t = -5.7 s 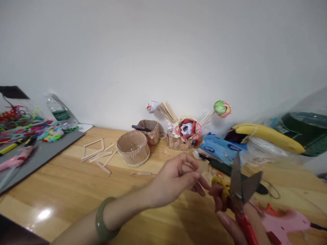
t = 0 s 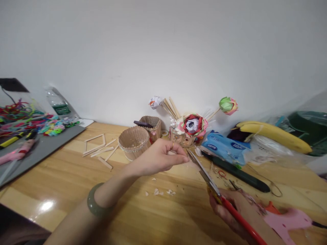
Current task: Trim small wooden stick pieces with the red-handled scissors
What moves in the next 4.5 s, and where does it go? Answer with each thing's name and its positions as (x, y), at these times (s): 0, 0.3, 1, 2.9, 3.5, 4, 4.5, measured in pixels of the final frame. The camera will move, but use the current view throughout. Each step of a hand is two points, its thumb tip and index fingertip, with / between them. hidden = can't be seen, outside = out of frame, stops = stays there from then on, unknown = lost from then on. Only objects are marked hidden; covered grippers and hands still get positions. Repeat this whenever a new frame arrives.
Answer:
flat wooden craft stick: (174, 153) (199, 156) (197, 164) (191, 164) (190, 163) (190, 166) (191, 169)
left hand: (191, 158)/(184, 162) (195, 151)/(195, 155) (201, 165)/(200, 166) (203, 165)/(197, 170) (204, 163)/(195, 169) (206, 167)/(197, 171) (207, 170)/(199, 175)

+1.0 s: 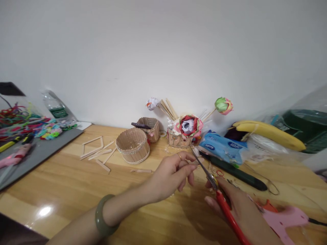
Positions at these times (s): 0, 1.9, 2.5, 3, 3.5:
flat wooden craft stick: (193, 164) (188, 165) (186, 163) (187, 166) (187, 169)
left hand: (197, 165)/(196, 166) (199, 165)/(194, 171) (200, 163)/(192, 169) (202, 167)/(194, 171) (203, 170)/(195, 175)
right hand: (206, 193)/(209, 191) (204, 194)/(217, 206) (199, 195)/(208, 203) (204, 197)/(201, 189) unknown

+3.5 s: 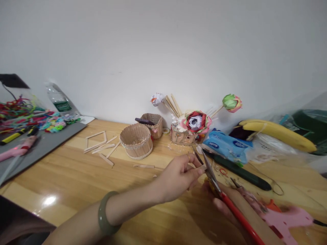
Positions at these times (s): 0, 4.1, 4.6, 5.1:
flat wooden craft stick: (193, 166) hidden hidden (157, 150)
left hand: (210, 167)/(201, 172) (176, 156)/(177, 160) (174, 153)/(174, 156) (184, 160)/(187, 162)

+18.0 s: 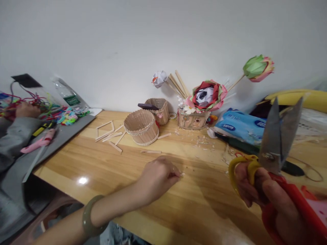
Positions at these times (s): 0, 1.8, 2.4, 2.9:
red and yellow handled scissors: (272, 163) hidden (259, 167) (259, 164)
tiny wooden stick piece: (182, 175) hidden (221, 169) (221, 168)
left hand: (177, 175)/(180, 179) (242, 197)/(236, 195) (226, 168)/(219, 168) (220, 164)/(220, 163)

